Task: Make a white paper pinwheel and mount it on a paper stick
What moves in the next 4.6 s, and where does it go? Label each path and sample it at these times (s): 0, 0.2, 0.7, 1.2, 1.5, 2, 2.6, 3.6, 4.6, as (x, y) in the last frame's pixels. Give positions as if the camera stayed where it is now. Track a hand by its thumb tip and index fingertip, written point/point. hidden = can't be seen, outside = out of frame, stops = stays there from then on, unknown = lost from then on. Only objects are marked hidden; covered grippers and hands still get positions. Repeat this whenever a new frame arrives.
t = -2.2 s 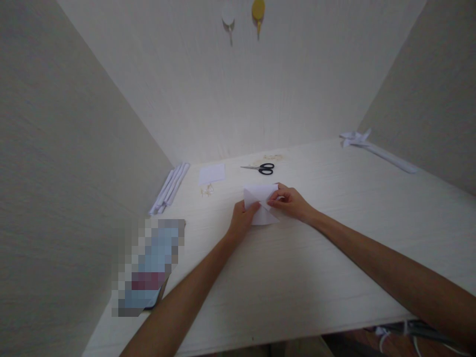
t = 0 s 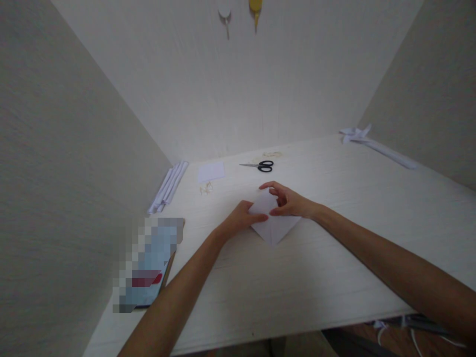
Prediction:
white paper square folded into a pinwheel: (269, 215) (268, 211) (253, 195) (255, 197) (258, 199) stops
left hand: (268, 218)/(266, 219) (266, 215)/(264, 215) (251, 196)/(250, 193) (255, 197)/(253, 196) (258, 200)/(257, 201) stops
right hand: (271, 215)/(261, 190) (270, 210)/(263, 186) (273, 194)/(268, 172) (268, 203)/(267, 201) (266, 200)/(269, 203) (265, 198)/(267, 200) (267, 193)/(268, 195) (263, 197)/(266, 201) (262, 198)/(265, 201)

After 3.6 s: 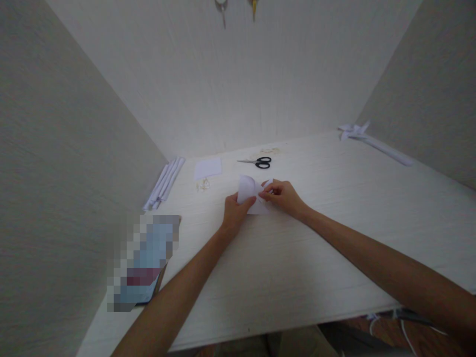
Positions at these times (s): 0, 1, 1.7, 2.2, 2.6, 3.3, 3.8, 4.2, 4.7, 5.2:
white paper square folded into a pinwheel: (256, 195) (256, 196) (257, 198) (261, 205) (268, 217) (268, 219) (265, 208) (251, 194) (253, 195) (255, 194)
left hand: (256, 198)/(255, 197) (257, 199)/(256, 198) (256, 199)/(255, 202) (258, 205)/(256, 197) (268, 221)/(263, 202) (268, 222)/(262, 205) (263, 210)/(254, 198) (248, 194)/(237, 190) (251, 195)/(240, 190) (255, 195)/(244, 190)
right hand: (259, 195)/(262, 198) (258, 196)/(262, 198) (259, 197)/(268, 185) (265, 205)/(265, 182) (272, 218)/(258, 190) (269, 219)/(256, 189) (268, 197)/(262, 178) (272, 192)/(265, 174) (266, 198)/(265, 197) (261, 193)/(263, 195)

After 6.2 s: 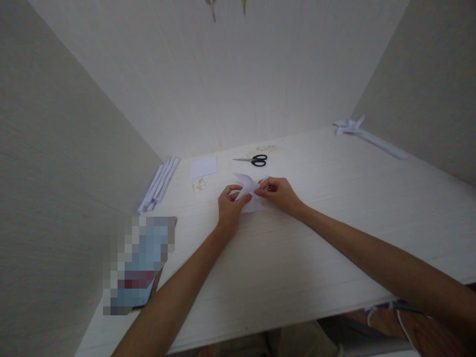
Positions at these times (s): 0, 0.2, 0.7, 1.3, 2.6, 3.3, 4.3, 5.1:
white paper square folded into a pinwheel: (252, 192) (252, 193) (252, 194) (252, 194) (263, 211) (253, 192) stops
left hand: (252, 195)/(242, 189) (252, 195)/(242, 190) (253, 196)/(243, 189) (252, 194)/(242, 189) (261, 215)/(259, 198) (248, 196)/(239, 183) stops
right hand: (255, 191)/(259, 192) (255, 192)/(259, 192) (255, 191)/(259, 193) (255, 192)/(260, 192) (264, 212)/(254, 188) (267, 180)/(265, 172) (257, 194)/(257, 198) (256, 193)/(259, 198)

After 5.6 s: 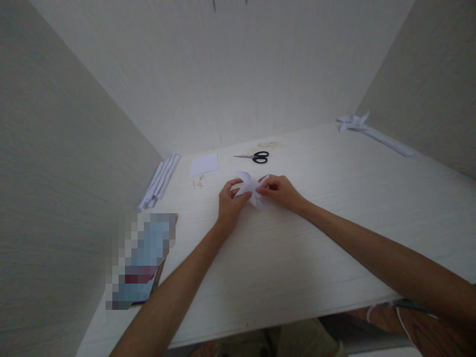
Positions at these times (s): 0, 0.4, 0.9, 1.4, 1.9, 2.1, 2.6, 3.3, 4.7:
white paper square folded into a pinwheel: (253, 189) (253, 190) (254, 191) (254, 190) (254, 190) (253, 190) (253, 190) (250, 191) (249, 215)
left hand: (252, 193)/(243, 181) (253, 194)/(244, 182) (254, 195)/(246, 183) (254, 195)/(246, 183) (254, 195)/(245, 183) (254, 195)/(245, 183) (253, 194)/(244, 183) (247, 194)/(240, 183) (242, 215)/(251, 195)
right hand: (257, 190)/(260, 195) (257, 191)/(260, 195) (257, 192)/(262, 196) (256, 192)/(260, 196) (256, 192)/(260, 196) (256, 192)/(260, 196) (261, 186)/(263, 193) (271, 176)/(273, 178) (199, 187)/(199, 186)

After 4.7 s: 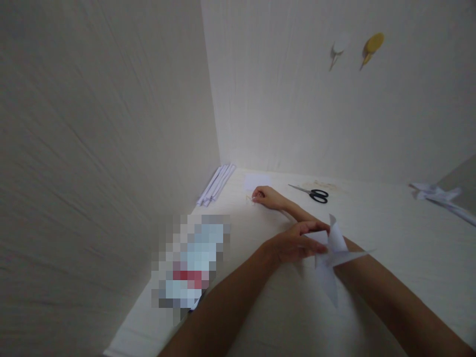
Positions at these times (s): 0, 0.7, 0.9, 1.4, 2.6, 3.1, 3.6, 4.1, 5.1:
small thin wooden pin: hidden hidden hidden hidden hidden hidden (261, 196) (263, 193) (259, 186)
right hand: (255, 200)/(255, 200) (260, 195)/(258, 194) (261, 192)/(259, 190) (262, 190)/(261, 190) (261, 191)/(262, 191) (263, 185)/(265, 189) (263, 189)/(262, 191) (264, 187)/(263, 188) (265, 187)/(262, 187)

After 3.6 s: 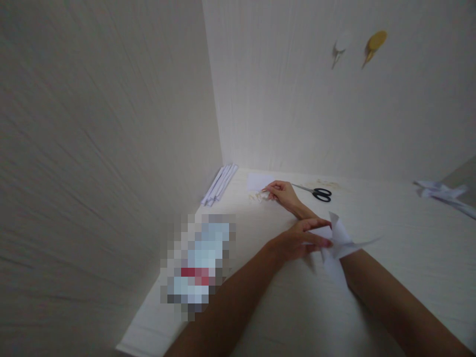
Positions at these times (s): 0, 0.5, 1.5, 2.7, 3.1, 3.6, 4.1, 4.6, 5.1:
white paper square folded into a pinwheel: (335, 247) (335, 247) (336, 247) (323, 225) (307, 210) (309, 211) (315, 218) (318, 221) (318, 222)
small thin wooden pin: (264, 195) (266, 192) (262, 185) hidden (332, 220) (323, 227) (326, 232) stops
left hand: (332, 248)/(333, 228) (330, 247)/(333, 227) (331, 247)/(333, 227) (319, 225)/(314, 209) (308, 213)/(295, 204) (310, 214)/(297, 205) (315, 221)/(305, 211) (316, 223)/(307, 213) (317, 225)/(309, 215)
right hand: (266, 188)/(265, 190) (267, 186)/(266, 187) (268, 186)/(265, 186) (323, 200)/(323, 198) (343, 216)/(342, 215) (334, 223)/(327, 221) (329, 231)/(331, 233) (328, 233)/(328, 237) (327, 235)/(328, 242)

